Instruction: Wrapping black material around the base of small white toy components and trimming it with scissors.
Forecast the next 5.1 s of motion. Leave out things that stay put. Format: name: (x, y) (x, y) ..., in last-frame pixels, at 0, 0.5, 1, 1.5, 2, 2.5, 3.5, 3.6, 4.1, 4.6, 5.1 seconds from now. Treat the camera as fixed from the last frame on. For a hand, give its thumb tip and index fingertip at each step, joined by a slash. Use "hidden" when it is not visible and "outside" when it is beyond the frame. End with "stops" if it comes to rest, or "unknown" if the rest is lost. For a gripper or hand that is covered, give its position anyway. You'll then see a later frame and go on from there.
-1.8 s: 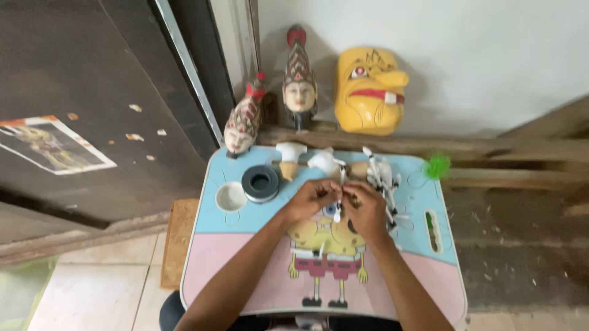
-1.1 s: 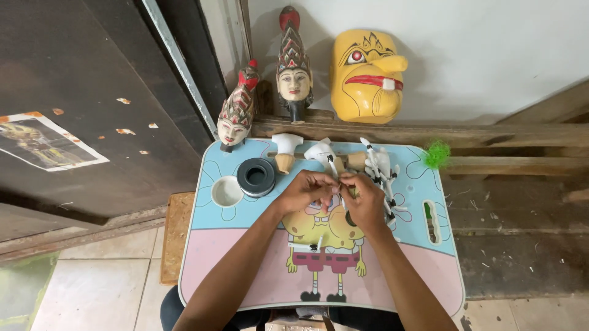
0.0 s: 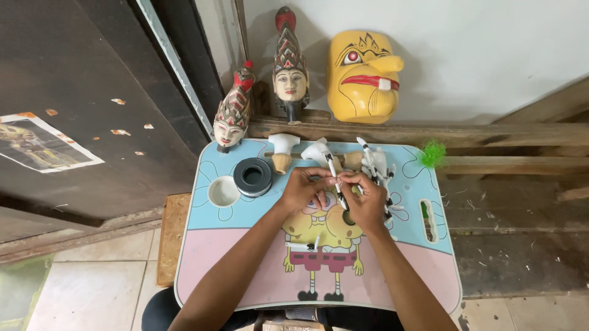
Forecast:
right hand: (340, 180)/(341, 180) (341, 181)/(341, 183) (344, 178)/(346, 180) (345, 177)/(344, 176) (341, 178)/(340, 177) (332, 185)/(329, 182) (340, 179)/(339, 175) stops

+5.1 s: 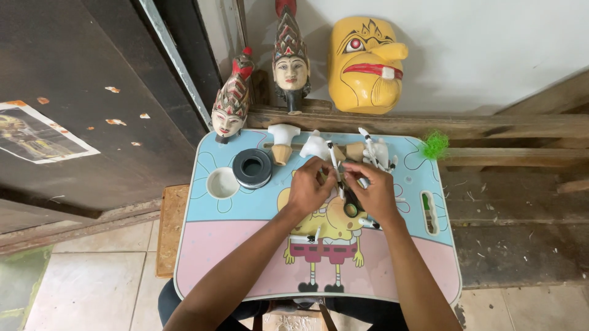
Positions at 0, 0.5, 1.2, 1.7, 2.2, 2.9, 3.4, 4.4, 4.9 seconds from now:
left hand: (333, 173)/(331, 173) (327, 169)/(326, 170) (331, 171)/(329, 172) (331, 169)/(332, 170) (329, 167)/(330, 166) (327, 160)/(327, 161) (332, 163)/(334, 163) stops
right hand: (345, 174)/(342, 165) (364, 168)/(360, 163) (351, 182)/(346, 165) (337, 177)/(338, 177) (331, 178)/(333, 176) (335, 170)/(336, 163) stops

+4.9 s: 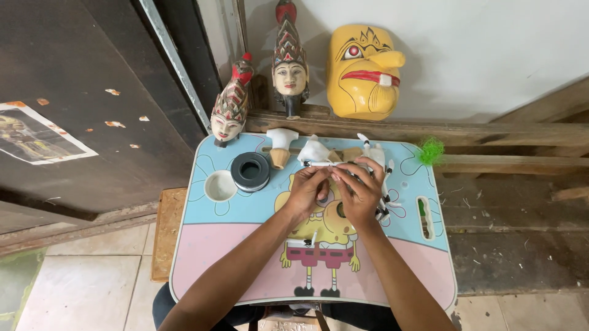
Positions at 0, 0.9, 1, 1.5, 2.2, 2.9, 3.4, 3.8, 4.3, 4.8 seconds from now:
white jointed puppet arm with black bands: (332, 164) (336, 165) (335, 166) (335, 177) (337, 176) (338, 175) (338, 177) stops
left hand: (331, 169)/(334, 169) (331, 172)/(330, 172) (330, 171)/(329, 171) (329, 180)/(330, 175) (333, 184)/(332, 182) (333, 180)/(327, 173) (335, 179)/(325, 175) (335, 180)/(326, 177) (334, 181)/(324, 175) (335, 181)/(334, 178)
right hand: (333, 173)/(332, 169) (336, 176)/(333, 173) (336, 175)/(333, 173) (345, 174)/(333, 174) (339, 174)/(336, 172) (340, 175)/(341, 173) (339, 175)/(347, 179) (343, 175)/(340, 175) stops

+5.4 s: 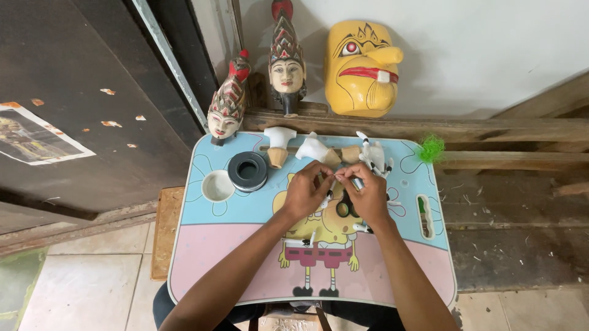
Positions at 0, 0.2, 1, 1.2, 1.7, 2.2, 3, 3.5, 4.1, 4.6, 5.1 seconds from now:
right hand: (337, 174)/(345, 177) (338, 174)/(350, 179) (339, 174)/(356, 178) (340, 174)/(357, 178) (337, 177)/(352, 183) (336, 180)/(336, 169) (337, 177)/(336, 174) (336, 179)/(336, 175) (341, 174)/(339, 174) (342, 173)/(343, 164) (340, 173)/(337, 172)

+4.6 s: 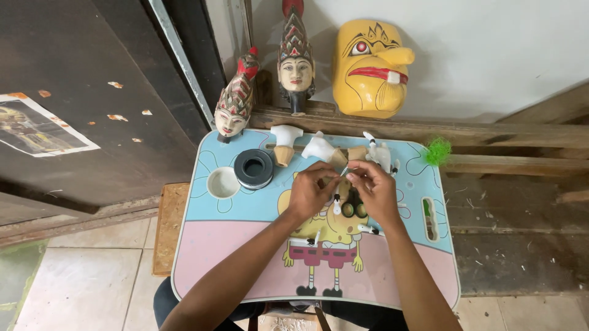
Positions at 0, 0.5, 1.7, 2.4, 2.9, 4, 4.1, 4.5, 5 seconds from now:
left hand: (336, 179)/(339, 177) (341, 181)/(341, 178) (340, 193)/(331, 184) (337, 184)/(336, 176) (340, 188)/(339, 179) (335, 179)/(332, 186) (333, 179)/(333, 185) (333, 178)/(328, 180) (331, 178)/(328, 177)
right hand: (350, 173)/(350, 165) (347, 174)/(344, 173) (343, 177)/(339, 179) (344, 176)/(341, 179) (348, 175)/(347, 176) (334, 183)/(336, 181) (335, 182)/(335, 180) (339, 178)/(334, 176) (343, 180)/(337, 176)

